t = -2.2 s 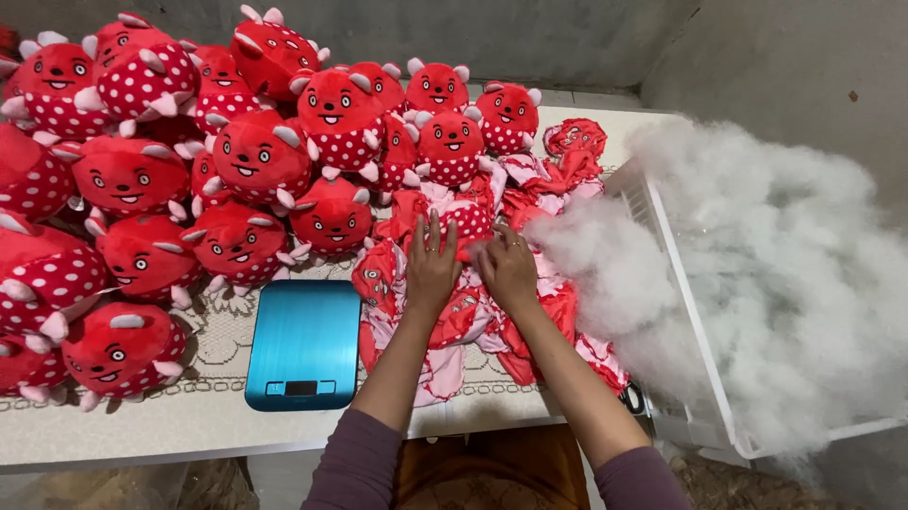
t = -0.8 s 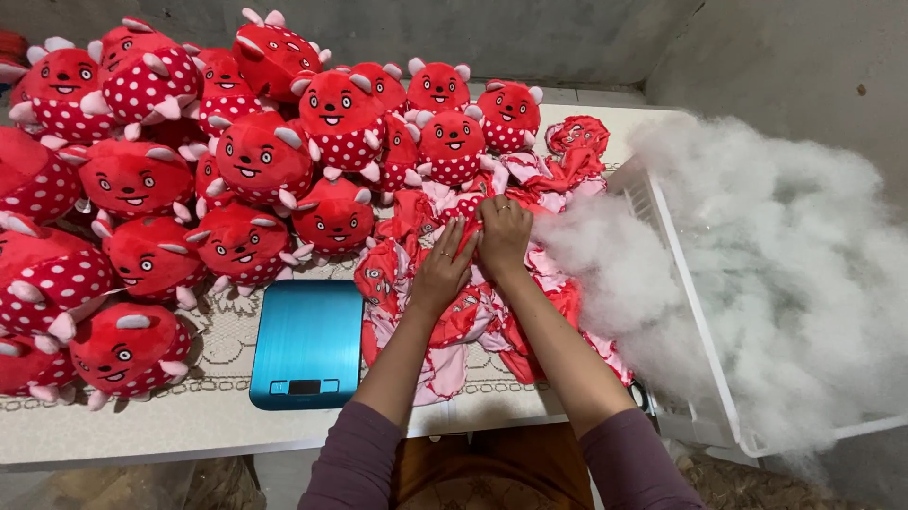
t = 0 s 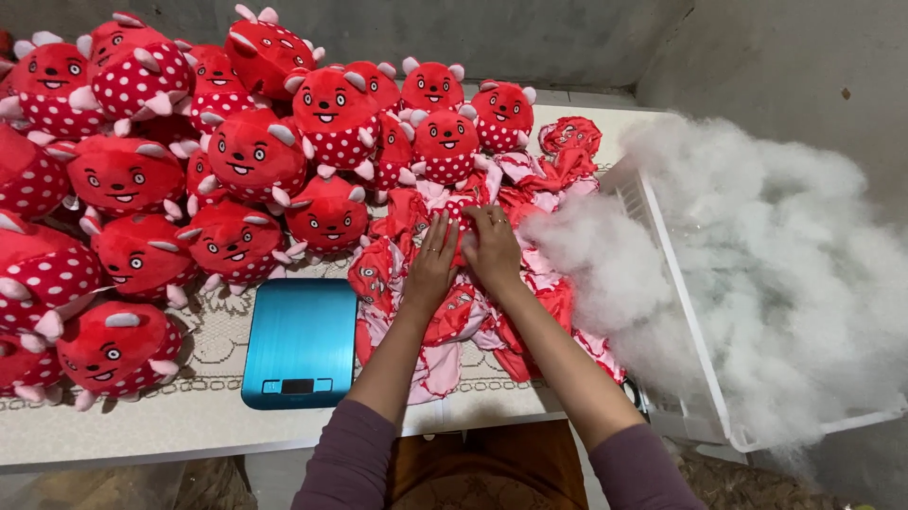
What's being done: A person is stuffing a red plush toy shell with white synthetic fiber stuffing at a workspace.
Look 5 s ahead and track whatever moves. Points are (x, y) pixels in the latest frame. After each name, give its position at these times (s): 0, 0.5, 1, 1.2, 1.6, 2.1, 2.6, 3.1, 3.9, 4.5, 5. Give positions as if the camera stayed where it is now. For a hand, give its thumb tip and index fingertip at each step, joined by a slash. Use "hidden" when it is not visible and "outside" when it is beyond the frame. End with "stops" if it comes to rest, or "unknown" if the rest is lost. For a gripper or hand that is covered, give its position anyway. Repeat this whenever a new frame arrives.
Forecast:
red polka-dot plush toy shell: (458, 221) (457, 223) (457, 221) (454, 225) (454, 234) stops
right hand: (470, 240)/(465, 210) (465, 244)/(464, 216) (464, 228)/(455, 214) (459, 211)/(452, 202) (471, 240)/(453, 213) (463, 214)/(443, 196) (470, 249)/(446, 211) (458, 218)/(446, 212) (466, 229)/(449, 211) (471, 247)/(470, 205) (470, 232)/(454, 226)

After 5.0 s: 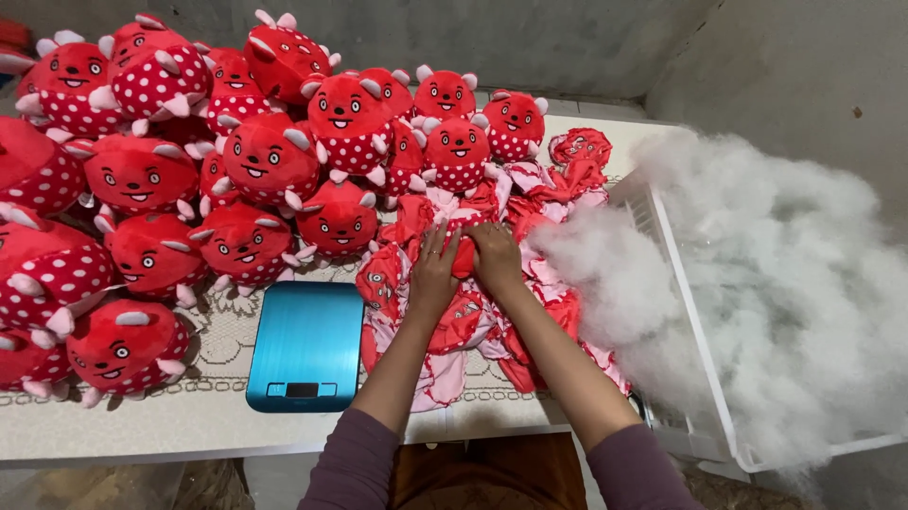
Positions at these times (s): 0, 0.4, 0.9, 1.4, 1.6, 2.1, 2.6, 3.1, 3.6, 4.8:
left hand: (455, 260)/(461, 230) (455, 255)/(454, 234) (462, 263)/(461, 249) (456, 262)/(466, 252) (458, 265)/(467, 254) (449, 265)/(455, 243) (452, 263)/(460, 259) (448, 255)/(457, 244) (454, 262)/(464, 234) (464, 260)/(468, 245)
right hand: (479, 239)/(464, 232) (469, 251)/(458, 228) (478, 249)/(465, 234) (471, 246)/(462, 233) (472, 247)/(468, 242) (470, 248)/(462, 230) (475, 249)/(467, 241) (486, 253)/(478, 219) (474, 250)/(462, 232) (479, 248)/(467, 229)

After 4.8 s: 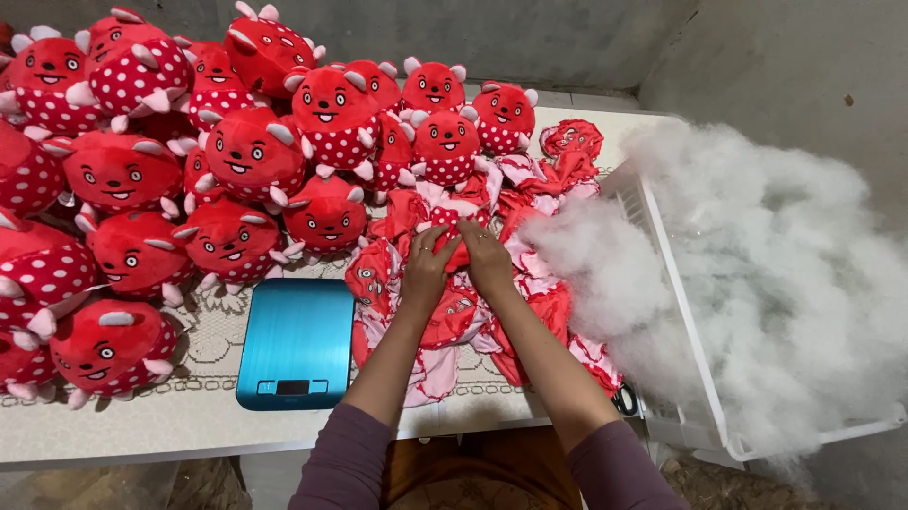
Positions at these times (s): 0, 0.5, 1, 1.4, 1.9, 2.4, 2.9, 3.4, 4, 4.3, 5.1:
left hand: (455, 253)/(459, 238) (454, 251)/(454, 247) (447, 251)/(437, 247) (448, 247)/(446, 251) (443, 245)/(446, 234) (442, 254)/(453, 233) (431, 249)/(440, 218) (443, 249)/(452, 222) (472, 268)/(474, 232) (466, 244)/(458, 249) (524, 241)/(527, 231)
right hand: (471, 240)/(458, 222) (459, 239)/(450, 227) (462, 245)/(469, 252) (460, 228)/(469, 219) (451, 241)/(446, 200) (459, 221)/(446, 206) (460, 257)/(454, 221) (463, 247)/(450, 230) (474, 268)/(462, 229) (520, 253)/(528, 197) (541, 243)/(542, 229)

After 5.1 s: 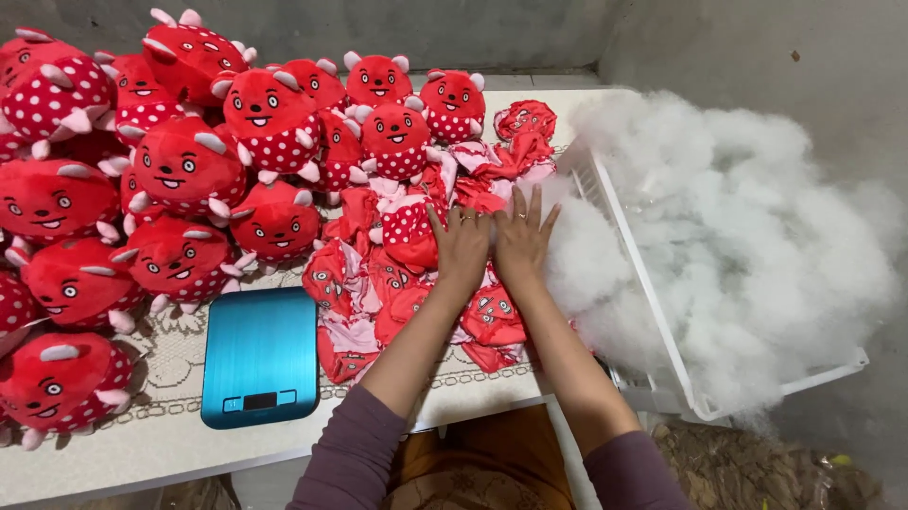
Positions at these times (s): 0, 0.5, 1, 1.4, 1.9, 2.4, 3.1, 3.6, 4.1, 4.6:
small tuft of white fiber stuffing: (492, 227) (489, 229) (456, 227) (443, 224) (412, 248) (420, 249) hidden hidden hidden hidden
left hand: (481, 229)/(483, 218) (476, 227)/(472, 224) (453, 231)/(442, 216) (420, 252)/(408, 215) (409, 253)/(396, 221) (410, 248)/(407, 221) (408, 247)/(405, 221) (410, 249)/(408, 226) (405, 256)/(405, 217) (418, 258)/(414, 239)
right hand: (499, 228)/(498, 215) (501, 221)/(503, 216) (461, 233)/(451, 199) (454, 226)/(443, 208) (423, 258)/(409, 248) (416, 247)/(414, 226) (416, 262)/(413, 247) (406, 221)/(390, 198) (412, 244)/(403, 212) (414, 229)/(395, 211)

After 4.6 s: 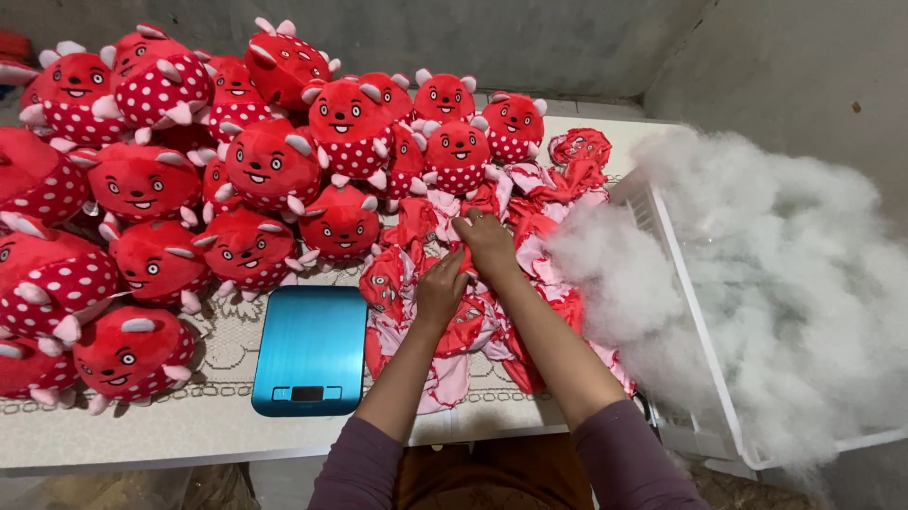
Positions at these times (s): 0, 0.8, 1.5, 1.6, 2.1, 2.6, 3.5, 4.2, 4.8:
left hand: (468, 269)/(466, 251) (454, 272)/(462, 247) (448, 266)/(462, 239) (450, 269)/(462, 242) (455, 270)/(470, 245) (477, 267)/(472, 238) (463, 265)/(459, 238) (460, 260)/(460, 242) (485, 268)/(485, 249)
right hand: (467, 241)/(452, 222) (467, 242)/(451, 219) (480, 259)/(457, 221) (477, 246)/(456, 218) (489, 255)/(455, 217) (484, 262)/(464, 210) (478, 261)/(467, 243) (477, 253)/(468, 245) (514, 267)/(507, 227)

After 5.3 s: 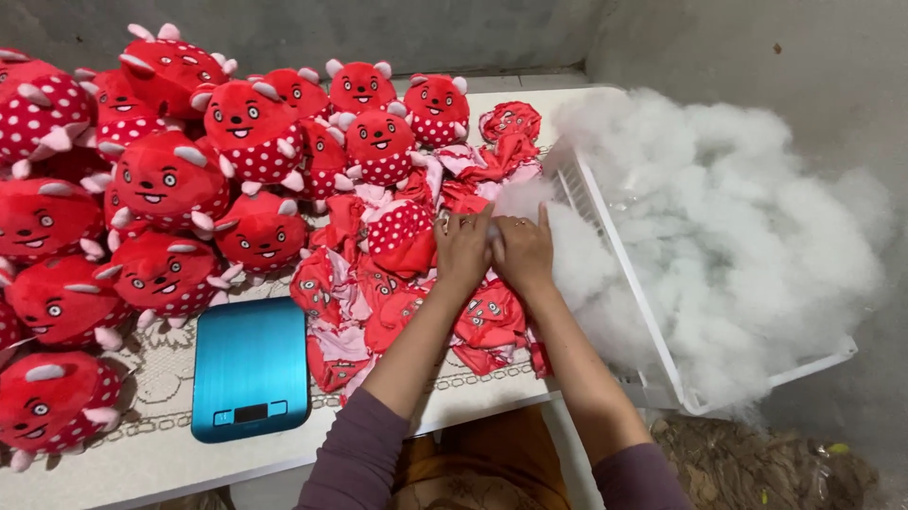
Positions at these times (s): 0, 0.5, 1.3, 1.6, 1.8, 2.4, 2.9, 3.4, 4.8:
small tuft of white fiber stuffing: (494, 234) (489, 237) (489, 238) (465, 233) (458, 233) (435, 227) (403, 248) (411, 254) hidden
left hand: (485, 244)/(489, 208) (465, 243)/(470, 233) (474, 241)/(475, 240) (474, 228)/(453, 225) (467, 233)/(443, 223) (419, 249)/(403, 211) (394, 251)/(383, 214) (396, 251)/(393, 226) (407, 256)/(408, 228)
right hand: (494, 233)/(493, 223) (510, 233)/(504, 221) (507, 230)/(504, 223) (509, 235)/(512, 206) (470, 232)/(462, 195) (435, 228)/(435, 214) (411, 255)/(400, 237) (409, 255)/(407, 242) (413, 226)/(406, 197)

